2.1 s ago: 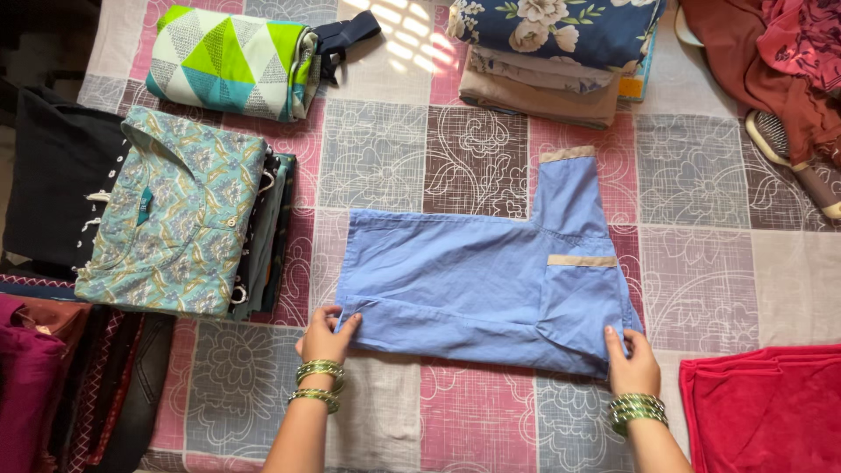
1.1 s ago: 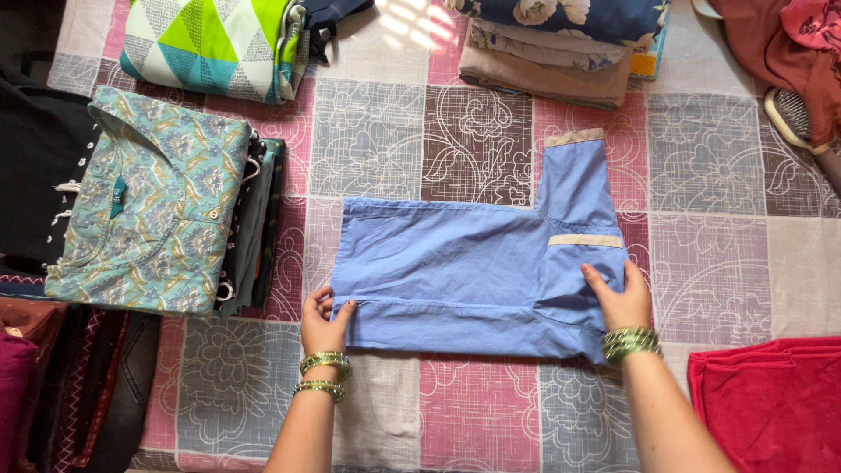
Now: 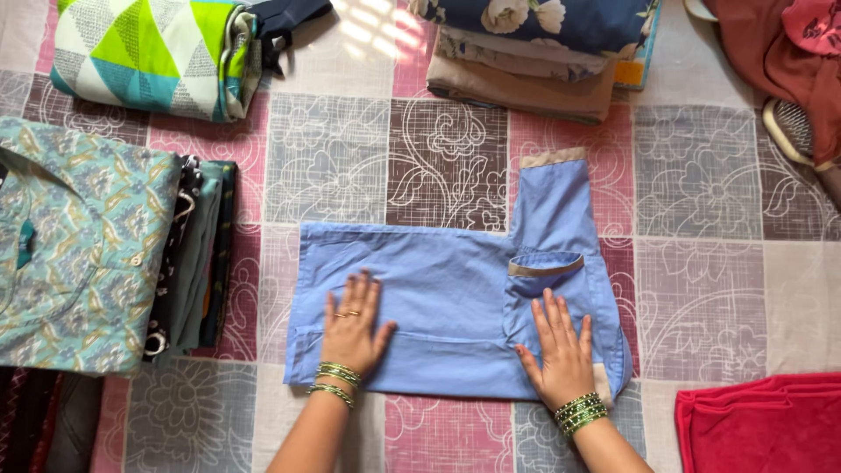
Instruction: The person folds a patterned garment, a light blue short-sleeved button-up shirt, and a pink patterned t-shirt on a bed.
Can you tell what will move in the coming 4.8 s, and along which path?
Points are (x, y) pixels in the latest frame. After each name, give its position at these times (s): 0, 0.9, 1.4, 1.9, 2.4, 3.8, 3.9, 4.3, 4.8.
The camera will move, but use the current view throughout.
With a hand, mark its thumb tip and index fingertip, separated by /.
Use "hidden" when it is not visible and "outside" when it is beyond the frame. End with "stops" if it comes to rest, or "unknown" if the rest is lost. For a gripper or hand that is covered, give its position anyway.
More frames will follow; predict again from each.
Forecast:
light blue button-up shirt: (457, 309) (468, 303) (463, 323) (458, 328) (455, 329) (463, 324) (463, 324) (457, 325) (454, 324)
left hand: (394, 321)/(374, 276) (330, 225)/(332, 227) (320, 296)/(314, 286) (299, 265)/(304, 256) (303, 312)/(304, 292) (378, 294)/(357, 256) stops
right hand: (516, 345)/(534, 299) (577, 200)/(569, 175) (559, 371)/(558, 357) (557, 391)/(560, 382) (554, 339)/(559, 311) (547, 326)/(569, 288) (554, 334)/(568, 293) (563, 396)/(545, 351) (566, 327)/(563, 311)

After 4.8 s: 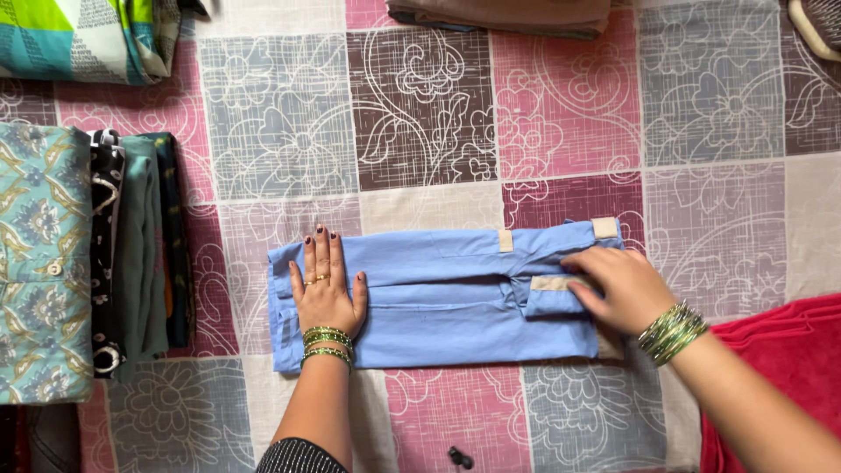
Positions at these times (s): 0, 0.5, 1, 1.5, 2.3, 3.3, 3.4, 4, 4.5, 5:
light blue button-up shirt: (447, 297) (456, 297) (457, 302) (460, 310) (510, 305) (514, 298) (515, 297) (512, 300) (514, 300) (557, 301)
left hand: (358, 272)/(331, 232) (359, 272)/(332, 232) (287, 283)/(255, 294) (285, 295)/(277, 307) (435, 394)/(385, 343) (398, 380)/(366, 337) (409, 357)/(375, 317) (419, 284)/(403, 242) (404, 301)/(373, 283) (505, 328)/(476, 290)
right hand: (570, 288)/(566, 270) (529, 285)/(548, 238) (485, 298)/(513, 247) (424, 289)/(428, 243) (488, 303)/(475, 281) (494, 295)/(493, 270) (497, 294)/(503, 266) (432, 287)/(447, 243) (433, 290)/(466, 245) (531, 279)/(500, 252)

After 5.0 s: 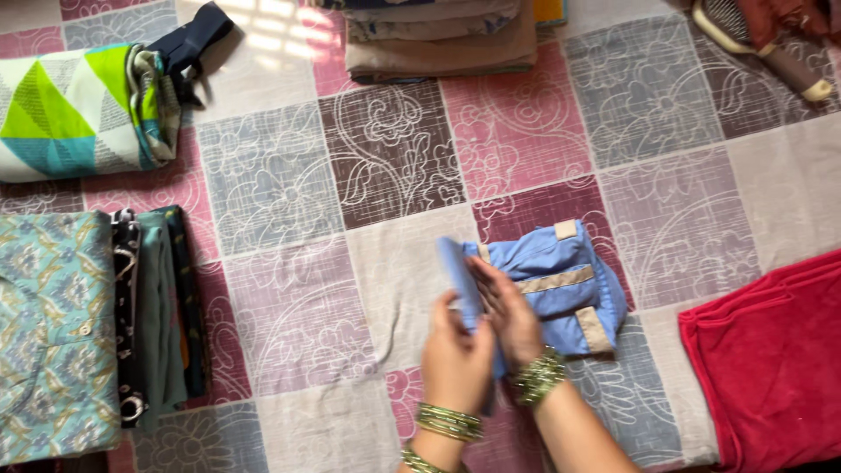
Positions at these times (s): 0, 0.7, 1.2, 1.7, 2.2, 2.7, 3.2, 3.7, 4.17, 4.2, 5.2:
light blue button-up shirt: (532, 296) (564, 287) (552, 280) (548, 287) (567, 269) (523, 277) stops
left hand: (486, 322)/(457, 294) (534, 291)/(508, 250) (519, 270)/(498, 233) (512, 253)/(490, 248) (499, 253)/(486, 253) (430, 274)/(444, 256) (465, 235)/(457, 252) (457, 252)/(447, 252) (523, 294)/(518, 270) (520, 293)/(518, 267) (443, 245)/(447, 232)
right hand: (508, 281)/(480, 265) (590, 297)/(591, 275) (551, 272)/(573, 228) (579, 261)/(606, 240) (599, 270)/(602, 242) (517, 369)/(498, 335) (516, 364)/(506, 343) (534, 360)/(530, 340) (543, 305)/(539, 293) (544, 303)/(540, 291) (520, 305)/(531, 254)

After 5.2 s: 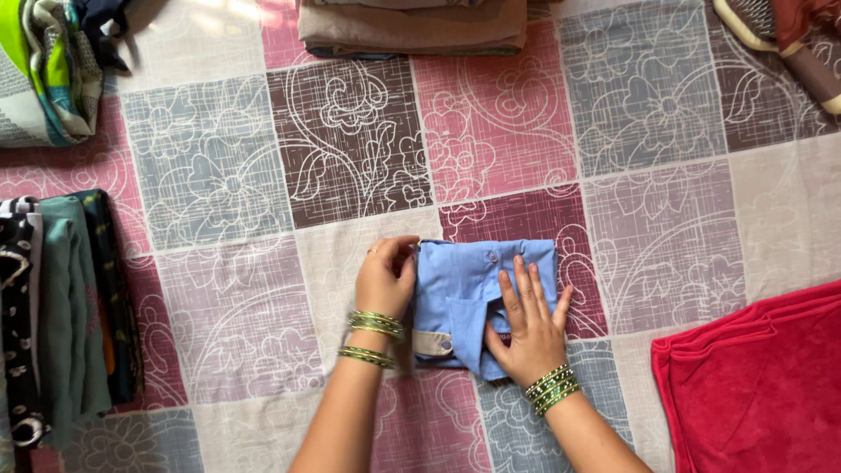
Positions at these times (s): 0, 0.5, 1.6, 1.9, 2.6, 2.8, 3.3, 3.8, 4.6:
light blue button-up shirt: (484, 306) (484, 305) (488, 299) (480, 303) (267, 403) (227, 426) (159, 446) (124, 448) (124, 448)
left hand: (404, 249)/(410, 235) (418, 254)/(423, 242) (449, 289)/(397, 259) (409, 327)/(402, 318) outside outside outside (360, 251)/(324, 212) (540, 113)/(423, 144)
right hand: (485, 323)/(502, 271) (496, 310)/(478, 273) (529, 305)/(566, 278) (506, 322)/(510, 303) (198, 453)/(194, 416) (102, 469)/(71, 440) (264, 392)/(261, 366) (506, 257)/(503, 235) (719, 149)/(714, 133)

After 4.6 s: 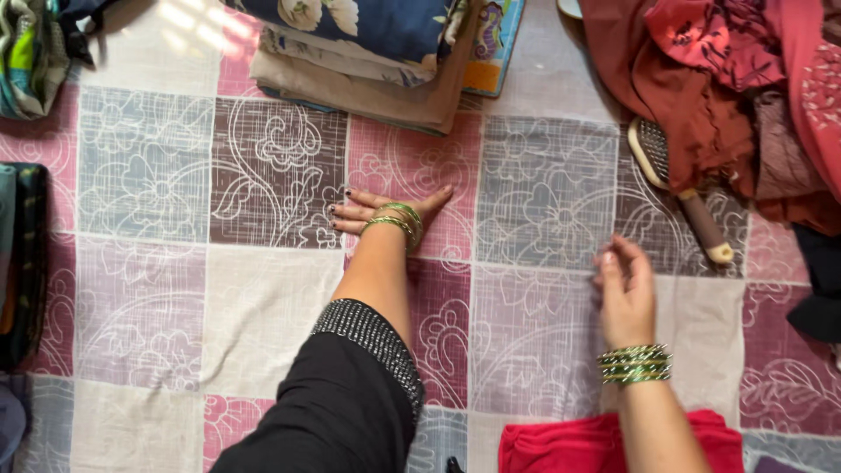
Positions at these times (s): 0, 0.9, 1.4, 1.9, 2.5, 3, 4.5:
pink t-shirt with black floral print: (716, 37) (602, 300) outside hidden hidden hidden hidden
left hand: (454, 190)/(347, 192) (423, 195)/(357, 189) outside unknown
right hand: (607, 260)/(610, 243) (519, 357)/(529, 344) outside/(504, 419) unknown

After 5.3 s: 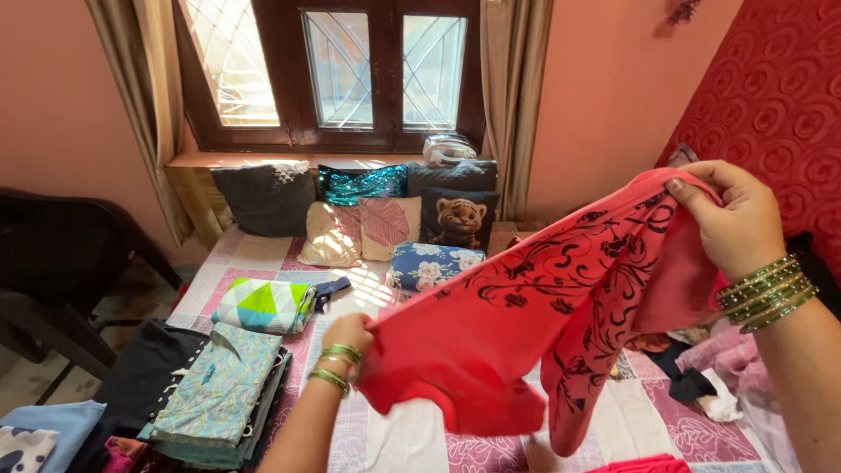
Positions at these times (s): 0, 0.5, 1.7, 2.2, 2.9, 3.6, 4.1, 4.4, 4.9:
pink t-shirt with black floral print: (552, 302) (517, 319) (483, 365) (478, 441) (468, 404) (461, 409) (460, 410) (466, 420) (471, 415)
left hand: (369, 333)/(372, 329) (339, 270)/(327, 262) (263, 365)/(266, 349) outside (316, 441)/(295, 434) outside outside outside (282, 469)/outside
right hand: (675, 184)/(673, 179) (699, 265)/(687, 253) (706, 400)/(692, 386) outside (619, 434)/(621, 420) (635, 439)/(636, 437) (646, 438)/(653, 440) outside (618, 464)/(623, 461)

